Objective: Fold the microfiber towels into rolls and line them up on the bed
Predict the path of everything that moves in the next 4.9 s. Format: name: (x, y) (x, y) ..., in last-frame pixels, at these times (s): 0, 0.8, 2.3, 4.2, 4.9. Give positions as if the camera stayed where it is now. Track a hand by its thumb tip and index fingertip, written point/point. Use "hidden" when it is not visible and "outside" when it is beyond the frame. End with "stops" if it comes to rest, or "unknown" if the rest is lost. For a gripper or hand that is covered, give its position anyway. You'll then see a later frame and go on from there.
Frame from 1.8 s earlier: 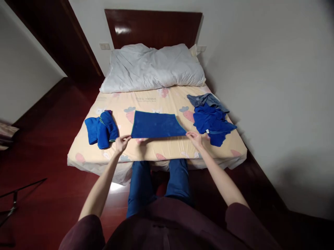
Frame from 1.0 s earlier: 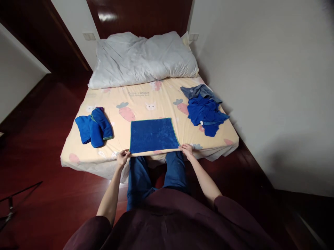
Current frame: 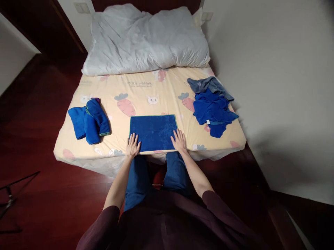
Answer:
left hand: (141, 142)/(138, 135) (131, 152)/(135, 148) (128, 146)/(128, 146) (127, 145)/(127, 145) (132, 149)/(135, 142)
right hand: (171, 137)/(173, 131) (180, 147)/(175, 144) unknown

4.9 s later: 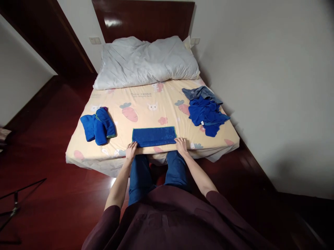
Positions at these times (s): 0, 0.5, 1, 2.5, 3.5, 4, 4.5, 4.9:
blue towel with green trim: (154, 137) (155, 140) (156, 141) (157, 143) (156, 144) (149, 133) (114, 123) (114, 126)
left hand: (135, 148)/(139, 143) (133, 148)/(134, 146) (133, 144)/(132, 144) (135, 141)/(134, 139) unknown
right hand: (177, 143)/(173, 140) (179, 144)/(177, 142) (179, 141)/(178, 140) (179, 141)/(179, 143) (175, 146)/(170, 140) (159, 146)/(157, 144) (105, 135)/(108, 131) (109, 136)/(111, 131)

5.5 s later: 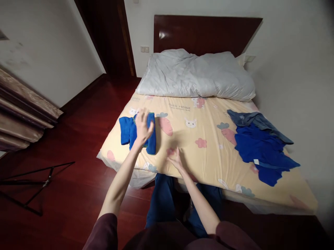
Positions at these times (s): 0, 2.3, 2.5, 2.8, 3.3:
bright blue towel with white tag: (256, 147) (266, 147) (246, 169) (234, 180) (226, 192)
right hand: (168, 160)/(179, 149) (263, 172)/(255, 168) (239, 202)/(233, 201) (238, 227)/(233, 227) (227, 239)/(224, 240)

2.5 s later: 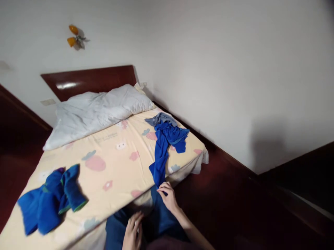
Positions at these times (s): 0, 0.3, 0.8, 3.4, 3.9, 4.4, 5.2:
bright blue towel with white tag: (160, 158) (155, 173) (140, 193) (106, 217) (123, 195) (137, 203) (132, 164)
left hand: (143, 221)/(149, 211) (155, 216)/(159, 209) outside outside outside (26, 241)/(35, 229) (75, 206)/(78, 204)
right hand: (159, 189)/(156, 192) (159, 212)/(156, 215) (133, 238)/(130, 242) (171, 162)/(165, 160) (188, 160)/(185, 159) (182, 148)/(183, 146) (170, 150)/(170, 150)

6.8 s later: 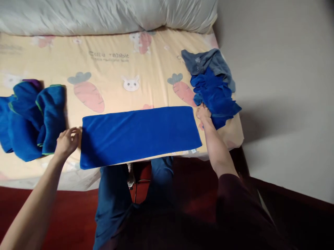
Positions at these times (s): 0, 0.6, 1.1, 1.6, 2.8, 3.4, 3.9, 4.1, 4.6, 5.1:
bright blue towel with white tag: (142, 135) (145, 134) (139, 130) (139, 131) (139, 131) (139, 131) (139, 131) (139, 131) (139, 133) (136, 145)
left hand: (80, 134)/(80, 129) (95, 119)/(91, 121) (77, 109)/(77, 110) (124, 122)/(119, 112) (97, 150)/(87, 140) (131, 196)/(136, 191) (138, 118)/(142, 114) (140, 112)/(142, 107) (141, 107)/(141, 106) (124, 94)/(123, 93)
right hand: (198, 108)/(202, 104) (185, 110)/(186, 108) (185, 101)/(186, 103) (147, 120)/(145, 111) (188, 134)/(193, 126) (141, 172)/(144, 161) (141, 162)/(145, 152) (144, 155)/(145, 152) (144, 156)/(145, 158) (168, 160)/(169, 162)

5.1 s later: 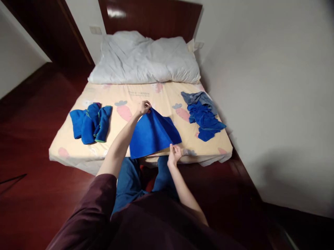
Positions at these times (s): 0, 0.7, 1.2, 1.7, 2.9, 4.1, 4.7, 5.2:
bright blue towel with white tag: (154, 133) (155, 123) (151, 158) (150, 128) (152, 139) stops
left hand: (152, 106)/(152, 105) (121, 92)/(119, 94) (113, 153)/(114, 149) (126, 102)/(123, 102) (135, 156)/(133, 154) (138, 119)/(137, 119) (149, 133)/(148, 127) (138, 156)/(136, 147)
right hand: (172, 142)/(174, 147) (193, 108)/(196, 104) (192, 153)/(193, 146) (177, 105)/(182, 103) (169, 154)/(173, 154) (166, 120)/(167, 123) (159, 130)/(160, 124) (172, 151)/(172, 145)

